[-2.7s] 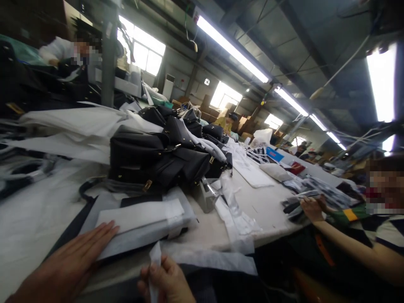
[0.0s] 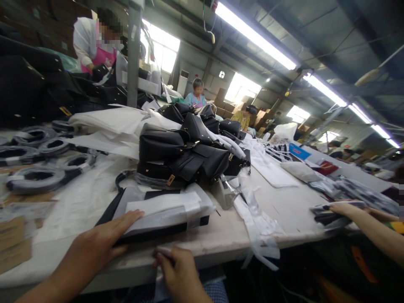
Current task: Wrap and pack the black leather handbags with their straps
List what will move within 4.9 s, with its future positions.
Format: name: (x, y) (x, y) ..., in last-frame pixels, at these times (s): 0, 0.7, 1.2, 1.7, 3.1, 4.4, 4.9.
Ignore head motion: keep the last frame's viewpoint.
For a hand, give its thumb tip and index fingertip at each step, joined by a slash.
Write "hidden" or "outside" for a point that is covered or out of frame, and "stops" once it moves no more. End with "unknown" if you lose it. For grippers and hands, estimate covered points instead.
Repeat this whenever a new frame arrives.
flat black handbag wrapped in white sheets: (158, 214) (163, 198) (162, 204) (165, 189) (167, 192) (156, 226) (156, 226)
translucent white wrapping strip: (163, 268) hidden hidden (141, 217) hidden (141, 187) (134, 183)
left hand: (121, 240)/(140, 213) (125, 215)/(146, 193) (116, 224)/(141, 198) (125, 198)/(142, 190) (127, 203)/(141, 193) (110, 258)/(145, 222) unknown
right hand: (157, 254)/(153, 260) (128, 214)/(130, 210) (140, 213)/(138, 214) (151, 213)/(152, 213) (134, 252)/(142, 222) (153, 192)/(150, 192) (147, 182)/(146, 182)

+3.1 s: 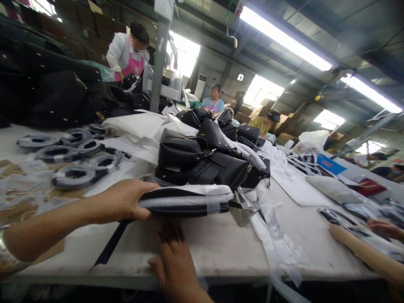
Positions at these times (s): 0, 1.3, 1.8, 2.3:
flat black handbag wrapped in white sheets: (182, 201) (169, 233) stops
translucent white wrapping strip: hidden (157, 192) (151, 188) (162, 178)
left hand: (145, 211)/(158, 202) (125, 262)/(159, 232) unknown
right hand: (146, 260)/(155, 229) (168, 198)/(165, 198) (163, 187)/(162, 187) (164, 155)/(164, 155)

